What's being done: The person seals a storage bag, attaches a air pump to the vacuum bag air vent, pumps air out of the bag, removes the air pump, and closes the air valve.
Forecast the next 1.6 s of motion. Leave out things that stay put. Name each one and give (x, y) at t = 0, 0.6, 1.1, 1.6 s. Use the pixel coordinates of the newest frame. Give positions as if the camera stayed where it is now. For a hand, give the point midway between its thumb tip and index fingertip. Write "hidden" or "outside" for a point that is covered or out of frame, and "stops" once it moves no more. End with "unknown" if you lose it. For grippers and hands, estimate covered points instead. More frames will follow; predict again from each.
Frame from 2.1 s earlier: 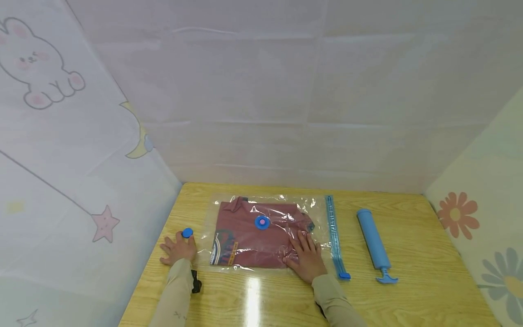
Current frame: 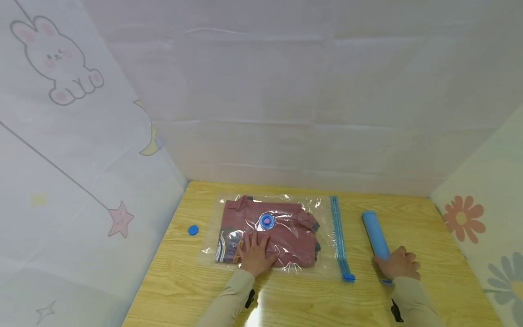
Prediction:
blue hand air pump: (378, 243) (377, 244) (378, 244) (371, 214)

